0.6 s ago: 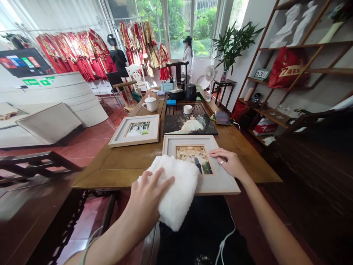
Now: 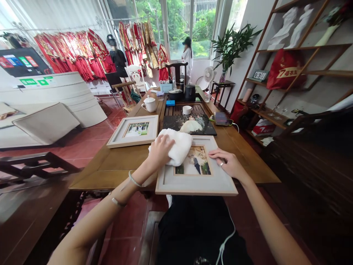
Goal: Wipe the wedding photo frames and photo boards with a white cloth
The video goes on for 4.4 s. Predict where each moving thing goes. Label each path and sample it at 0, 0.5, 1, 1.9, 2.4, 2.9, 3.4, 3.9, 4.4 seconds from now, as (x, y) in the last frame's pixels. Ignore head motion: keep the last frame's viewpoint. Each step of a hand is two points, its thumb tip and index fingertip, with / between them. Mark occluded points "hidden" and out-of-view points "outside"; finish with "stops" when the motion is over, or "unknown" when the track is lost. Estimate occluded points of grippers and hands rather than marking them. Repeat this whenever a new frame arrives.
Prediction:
fluffy white cloth: (175, 146) (176, 145) (175, 187) (176, 144) (181, 150) (176, 193) (184, 153) (198, 140) (209, 179)
left hand: (168, 153)/(174, 144) (167, 150)/(175, 144) (151, 195)/(174, 185) (169, 149)/(173, 141) (173, 155)/(181, 147) (155, 200)/(173, 185) (178, 158)/(184, 149) (192, 146)/(200, 141) (204, 183)/(208, 178)

